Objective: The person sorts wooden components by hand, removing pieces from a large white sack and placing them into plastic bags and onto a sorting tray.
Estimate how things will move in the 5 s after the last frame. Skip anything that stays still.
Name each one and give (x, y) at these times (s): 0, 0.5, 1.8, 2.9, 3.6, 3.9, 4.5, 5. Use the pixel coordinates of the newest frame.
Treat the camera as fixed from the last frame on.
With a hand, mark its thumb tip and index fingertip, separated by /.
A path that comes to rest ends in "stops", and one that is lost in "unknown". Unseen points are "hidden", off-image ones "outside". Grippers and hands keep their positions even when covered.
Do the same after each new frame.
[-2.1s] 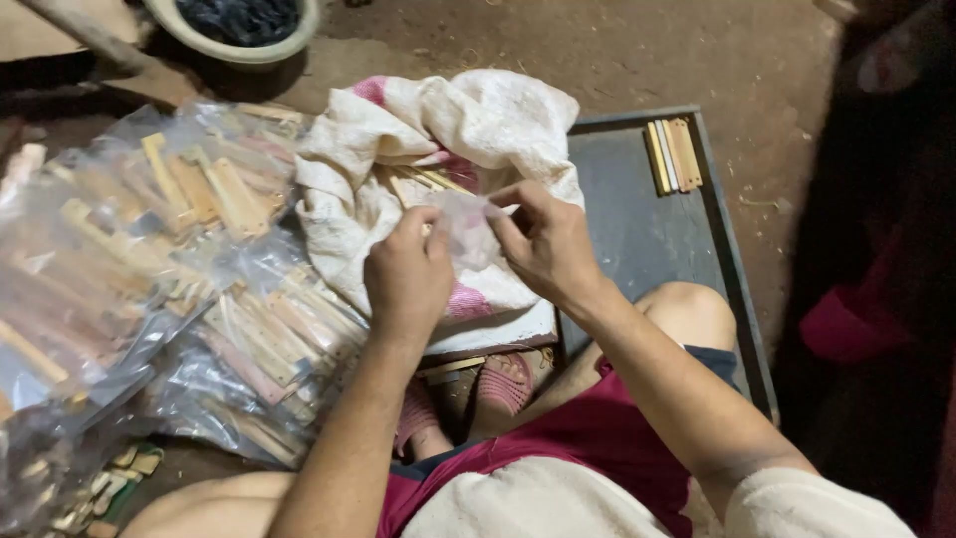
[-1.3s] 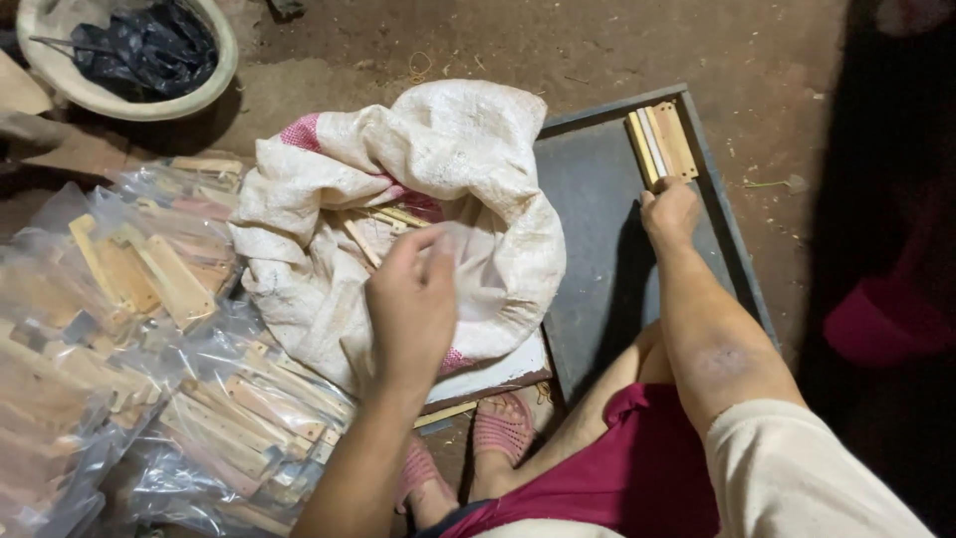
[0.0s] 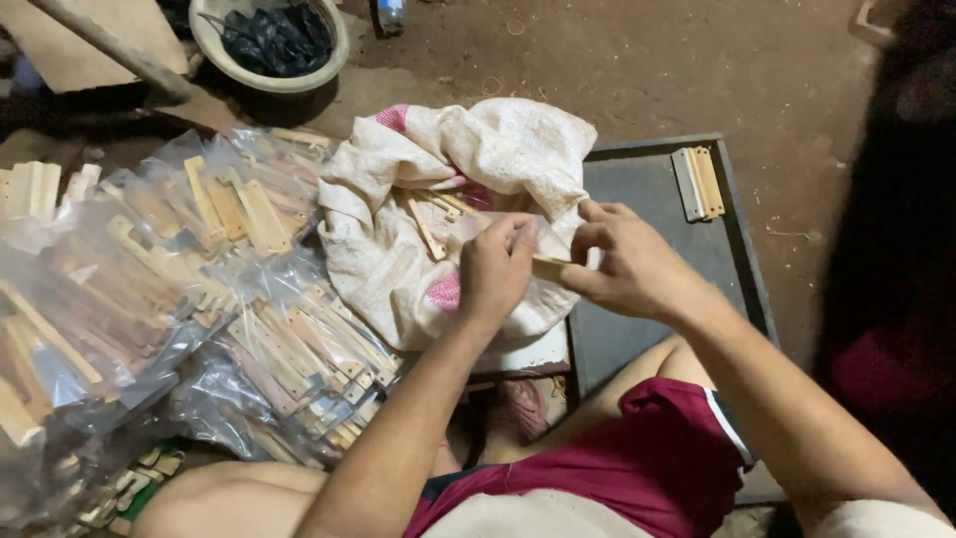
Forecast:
clear plastic bag: (535, 247) (533, 248) (533, 240) (480, 253) (430, 263) (426, 250) (454, 305) (457, 296)
yellow wooden slat: (550, 267) hidden (534, 242) hidden hidden hidden hidden hidden
grey-white wooden slat: (686, 185) (686, 185) (694, 187) (533, 256) (468, 270) (495, 222) (481, 326) (456, 311)
left hand: (535, 229)/(540, 223) (513, 224)/(519, 218) (517, 227)/(523, 219) (460, 214)/(463, 224) (423, 210)/(409, 247) (409, 218)/(414, 232) (436, 253)/(449, 247) (446, 253)/(458, 251)
right hand: (563, 277)/(584, 273) (564, 245)/(573, 256) (699, 215)/(708, 214) (590, 254)/(600, 240) (521, 262)/(518, 241) (569, 224)/(566, 204) (469, 263)/(463, 250) (510, 336)/(476, 323)

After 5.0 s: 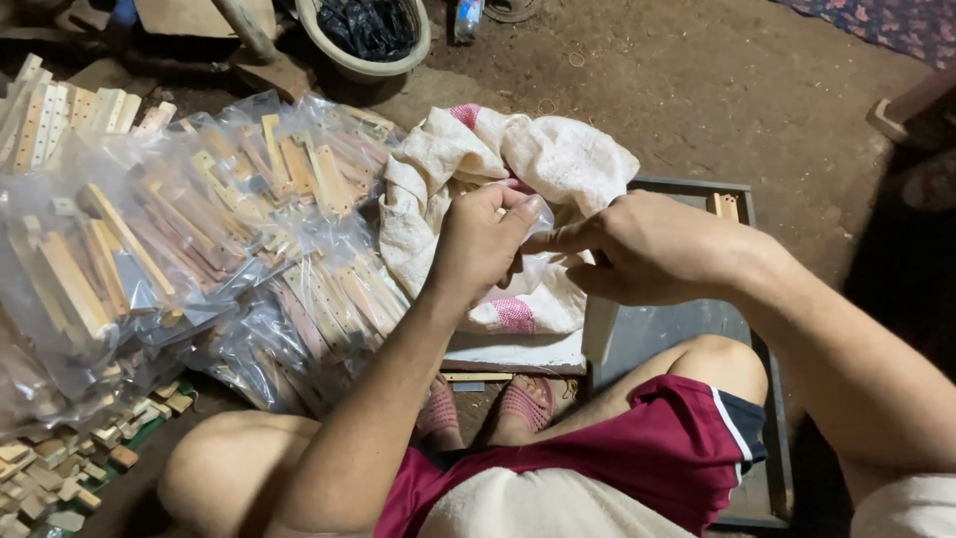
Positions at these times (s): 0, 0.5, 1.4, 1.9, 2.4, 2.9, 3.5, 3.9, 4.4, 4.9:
clear plastic bag: (535, 239) (524, 270) (528, 241) (526, 232) (528, 233) (501, 214) (475, 214) (425, 181) (440, 176) (483, 228)
yellow wooden slat: hidden hidden hidden hidden hidden (476, 222) (444, 199) (422, 182) (431, 173) hidden
grey-white wooden slat: (544, 242) (549, 224) (560, 223) (526, 215) (496, 208) (468, 240) hidden hidden hidden hidden
notched wooden stick: hidden hidden hidden hidden hidden hidden hidden (483, 226) (520, 191) (555, 194)
left hand: (531, 202)/(537, 205) (532, 199)/(548, 180) (516, 205)/(520, 211) (514, 212)/(524, 220) (439, 193)/(502, 220) (413, 187)/(426, 184) (454, 206)/(456, 206) (402, 177)/(409, 176) (419, 163)/(423, 170) (468, 200)/(469, 211)
right hand: (583, 274)/(548, 264) (571, 253)/(551, 229) (587, 187)/(602, 184) (522, 232)/(551, 200) (545, 210)/(534, 212) (563, 202)/(553, 196) (468, 188)/(464, 177) (476, 240)/(482, 230) (532, 210)/(545, 201) (620, 202)/(620, 157)

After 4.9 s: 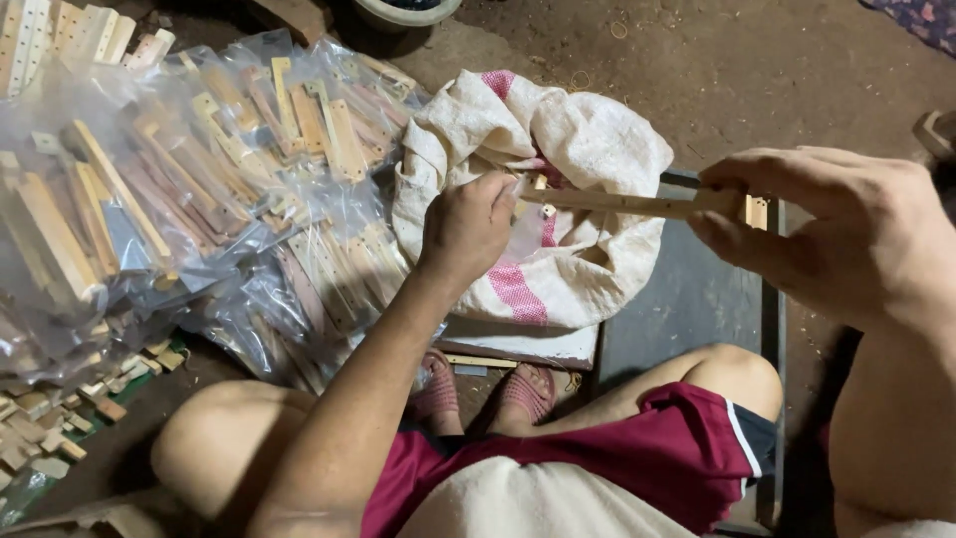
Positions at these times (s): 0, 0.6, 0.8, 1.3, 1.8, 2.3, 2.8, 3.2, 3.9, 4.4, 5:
clear plastic bag: (523, 221) (535, 235) (530, 221) (519, 242) (499, 228) (513, 227) (515, 242) (510, 247) (517, 226) (327, 183) outside
notched wooden stick: (627, 203) (576, 250) (532, 239) hidden hidden hidden hidden hidden hidden hidden hidden
notched wooden stick: (525, 180) (525, 180) (525, 180) (525, 180) (534, 185) (586, 173) (581, 252) (519, 256) hidden hidden hidden
left hand: (511, 189)/(510, 201) (517, 209)/(507, 231) (519, 206)/(524, 219) (506, 236)/(507, 240) (483, 225)/(485, 214) (491, 209)/(494, 207) (498, 235)/(502, 223) (504, 246)/(504, 254) (482, 194)/(498, 204) (359, 271)/(360, 252) outside
right hand: (704, 223)/(713, 173) (639, 272)/(630, 224) (526, 253)/(538, 238) (522, 260)/(522, 256) (542, 214)/(548, 208) (636, 187)/(644, 202) (643, 256)/(644, 243) (515, 264)/(522, 270) (463, 273)/(459, 258) (347, 233)/(371, 233) outside/(24, 306)

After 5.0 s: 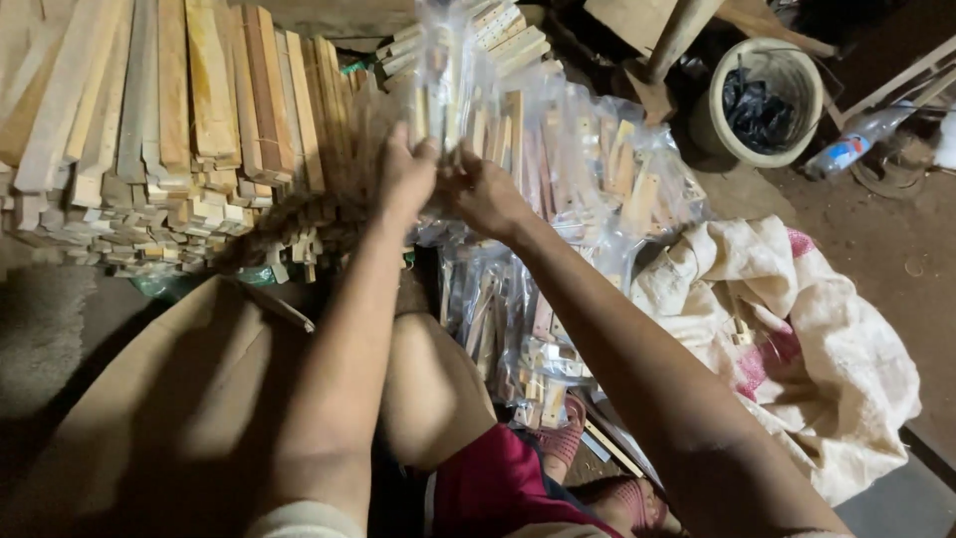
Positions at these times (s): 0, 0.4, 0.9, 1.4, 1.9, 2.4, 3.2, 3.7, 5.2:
clear plastic bag: (441, 87) (399, 119) hidden hidden hidden hidden hidden hidden hidden
white sack with pink stripe: (774, 351) (774, 351) (774, 351) (789, 333) (812, 331) (839, 332) (824, 304) (833, 313) (773, 336)
left hand: (436, 147)/(423, 135) (399, 151)/(395, 173) (613, 311)/(615, 297) (631, 378)/(619, 367) (698, 360)/(647, 366) (784, 294)/(781, 294) (782, 272)/(748, 269) (869, 250)/(816, 253) (810, 421)/(813, 407)
right hand: (436, 179)/(443, 184) (590, 211)/(582, 206) (640, 430)/(642, 411) (706, 400)/(711, 411) (644, 399)/(651, 398) (690, 377)/(709, 356) (677, 347)/(676, 349) (686, 357)/(684, 349) (927, 441)/(908, 433)

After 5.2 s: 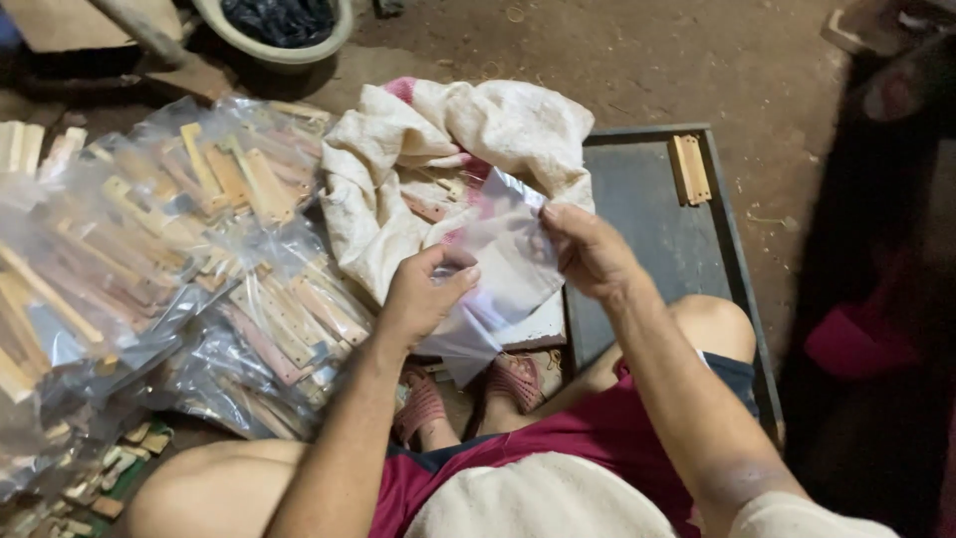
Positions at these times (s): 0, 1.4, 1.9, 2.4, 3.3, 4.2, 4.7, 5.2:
clear plastic bag: (493, 269) (518, 187) (534, 182) (518, 185) (534, 184) (472, 211) (489, 213) (456, 217)
tan wooden slat with holes: (683, 169) (689, 172) (688, 172) (611, 216) (594, 187) hidden hidden hidden
tan wooden slat with holes: (698, 169) (703, 171) (701, 175) (623, 216) (625, 198) (622, 214) (592, 178) (468, 201)
tan wooden slat with holes: (690, 169) (695, 170) (694, 172) (617, 214) stops
left hand: (478, 279)/(475, 263) (505, 207)/(499, 201) (525, 194)/(521, 198) (503, 198)/(500, 200) (524, 197)/(525, 198) (448, 186)/(446, 186) (467, 189)/(468, 197) (448, 202)/(454, 204)
right hand: (550, 209)/(541, 212) (676, 208)/(704, 200) (679, 198)/(712, 200) (612, 247)/(639, 238) (641, 207)/(639, 191) (625, 244)/(641, 244) (654, 175)/(660, 172) (472, 218)/(480, 194)

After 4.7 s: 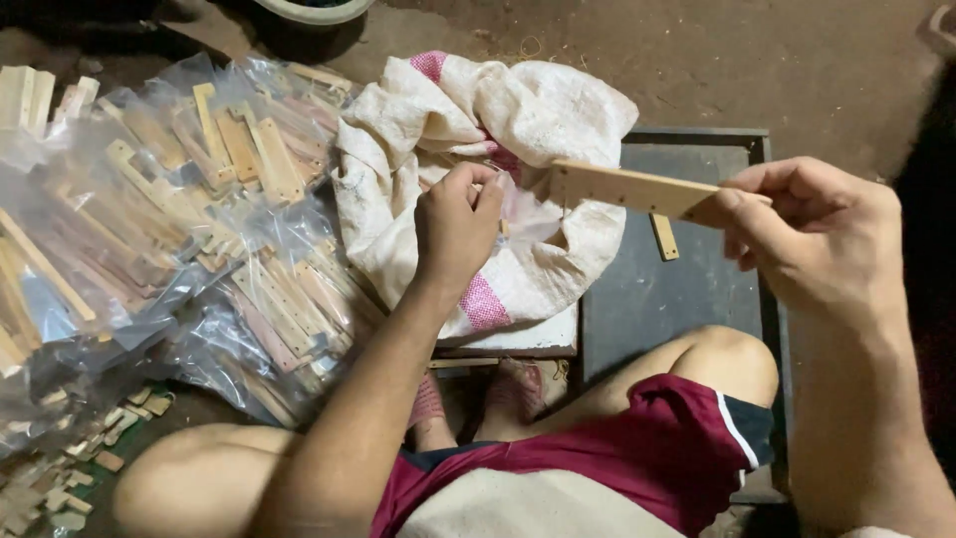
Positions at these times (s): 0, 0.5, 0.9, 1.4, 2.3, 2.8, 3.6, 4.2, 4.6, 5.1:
clear plastic bag: (518, 212) (481, 214) (418, 205) (388, 188) (443, 224) (418, 237) (397, 226) (405, 245) (408, 250) (418, 288)
tan wooden slat with holes: (645, 191) (497, 196) hidden hidden hidden hidden hidden hidden hidden hidden
reddish notched wooden stick: hidden hidden hidden hidden (486, 204) (442, 237) (417, 217) (424, 231) (429, 240) hidden
pale notched wooden stick: hidden hidden hidden (452, 168) (452, 168) (452, 168) (462, 166) (524, 182) (535, 209) (431, 275)
left hand: (497, 183)/(497, 192) (474, 196)/(480, 199) (386, 191)/(393, 186) (358, 185)/(367, 183) (421, 212)/(422, 218) (387, 220)/(392, 219) (361, 216)/(369, 220) (365, 226)/(372, 233) (376, 236)/(378, 234) (390, 277)/(396, 278)
right hand: (723, 199)/(731, 195) (499, 218)/(512, 190) (473, 103)/(478, 115) (468, 215)/(470, 204) (540, 172)/(543, 129) (458, 158)/(462, 175) (474, 194)/(483, 189) (604, 157)/(595, 158) (670, 151)/(645, 132) (436, 271)/(452, 216)

